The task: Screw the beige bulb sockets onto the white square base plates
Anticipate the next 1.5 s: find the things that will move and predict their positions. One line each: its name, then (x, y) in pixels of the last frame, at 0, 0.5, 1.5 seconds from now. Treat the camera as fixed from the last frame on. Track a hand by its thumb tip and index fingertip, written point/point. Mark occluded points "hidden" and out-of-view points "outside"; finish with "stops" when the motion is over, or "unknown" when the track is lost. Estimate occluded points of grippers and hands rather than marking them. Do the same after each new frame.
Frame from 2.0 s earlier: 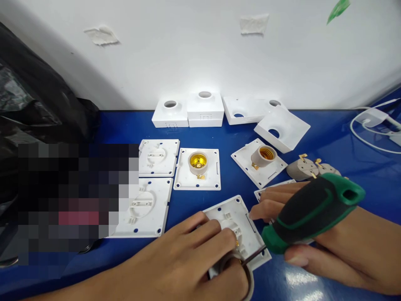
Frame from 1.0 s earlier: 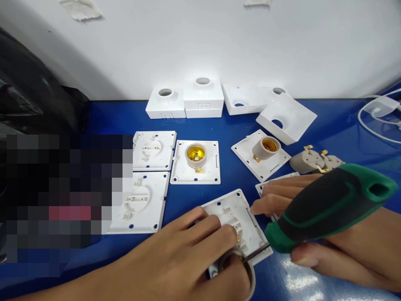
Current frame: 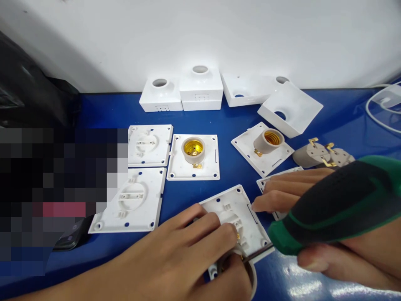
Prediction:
left hand: (242, 282)/(240, 276) (229, 298)/(237, 279) outside/(231, 277)
right hand: (294, 293)/(259, 247) (292, 281)/(260, 246) (297, 284)/(262, 242)

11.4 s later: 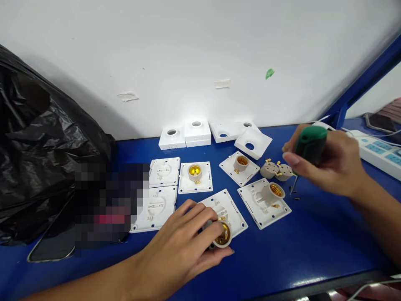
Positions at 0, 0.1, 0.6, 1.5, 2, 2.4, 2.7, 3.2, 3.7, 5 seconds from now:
green and black screwdriver: (306, 152) (304, 145) (289, 148) (294, 143) (299, 141) (296, 144) (292, 148) (290, 151) (324, 136) (305, 161)
beige bulb socket: (220, 234) (221, 233) (221, 237) (215, 217) (214, 219) (213, 220) (213, 221) (212, 222) (210, 224) (217, 213)
white square base plate: (221, 217) (221, 217) (221, 217) (219, 223) (218, 222) (217, 222) (217, 221) (216, 223) (214, 227) (223, 224)
small metal screw: hidden hidden hidden hidden hidden hidden hidden hidden (286, 183) (257, 204)
left hand: (231, 247)/(222, 241) (232, 248)/(225, 238) (233, 247)/(227, 234) (224, 225)/(221, 209) (222, 225)/(222, 214) (217, 223)/(220, 216) (221, 229)/(223, 215) (217, 230)/(222, 216) (213, 237)/(220, 215) (225, 217)/(220, 217)
right hand: (276, 158)/(294, 163) (276, 152)/(295, 156) (273, 154)/(290, 155) (275, 151)/(297, 150) (280, 146)/(305, 147) (276, 150)/(300, 149) (272, 158)/(293, 156) (272, 159)/(291, 157) (292, 138)/(308, 148) (273, 154)/(294, 169)

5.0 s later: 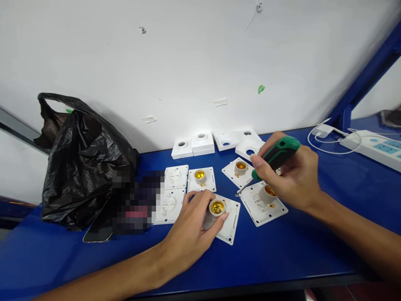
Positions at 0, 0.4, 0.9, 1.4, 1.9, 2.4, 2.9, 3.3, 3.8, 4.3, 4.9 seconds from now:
green and black screwdriver: (271, 161) (273, 160) (274, 161) (251, 186) (246, 191) (243, 198) (244, 200) (250, 205) (247, 201) stops
beige bulb socket: (216, 209) (218, 212) (219, 214) stops
small metal screw: (237, 196) (240, 192) (240, 196) (220, 204) (210, 204) (211, 211) stops
left hand: (223, 213)/(219, 213) (221, 216)/(220, 215) (225, 221)/(227, 212) (226, 222)/(231, 206) (227, 225)/(230, 209) (226, 226)/(228, 209) stops
right hand: (247, 157)/(265, 168) (248, 156)/(268, 167) (248, 158)/(266, 169) (229, 189)/(240, 189) (223, 192)/(236, 193) (223, 198)/(233, 199) (222, 204)/(231, 201) (226, 210)/(235, 203) (226, 205)/(233, 201) stops

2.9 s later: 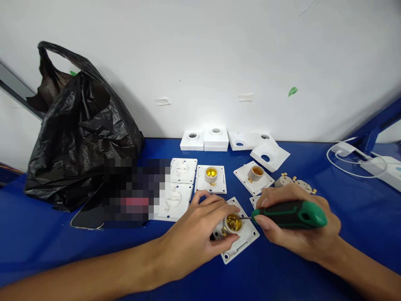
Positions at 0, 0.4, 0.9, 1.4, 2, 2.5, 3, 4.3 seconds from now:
green and black screwdriver: (282, 216) (293, 224) (287, 218) (287, 218) (285, 217) (287, 218) (286, 217) (307, 212)
right hand: (251, 214)/(262, 213) (256, 223)/(271, 217) (255, 216)/(266, 214) (256, 214)/(266, 213) (256, 216)/(266, 213) (257, 214)/(268, 214) (257, 210)/(266, 211) (275, 203)/(288, 204)

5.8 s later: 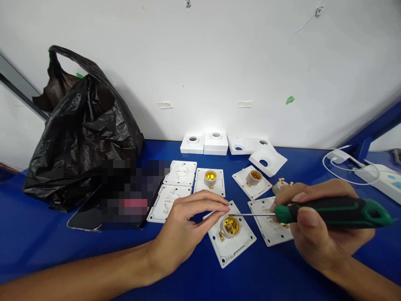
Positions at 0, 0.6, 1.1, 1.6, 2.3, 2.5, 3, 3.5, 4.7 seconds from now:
green and black screwdriver: (316, 213) (302, 216) (299, 219) (303, 214) (279, 212) (276, 214) (276, 213) (259, 205) (257, 193)
small metal screw: (227, 215) (224, 217) (225, 219) (225, 218) (235, 221) (234, 221) (234, 223) hidden hidden
left hand: (225, 212)/(235, 215) (227, 219)/(225, 211) (227, 221)/(227, 219) (228, 221)/(227, 217) (232, 242)/(232, 216) (232, 241)/(232, 218) (233, 242)/(236, 224) (234, 245)/(239, 223) (234, 248)/(239, 222)
right hand: (293, 204)/(295, 203) (273, 212)/(283, 206) (266, 215)/(280, 210) (271, 206)/(284, 205) (252, 206)/(262, 209) (248, 210)/(260, 212) (247, 213)/(261, 215) (247, 222)/(267, 178) (245, 206)/(263, 168)

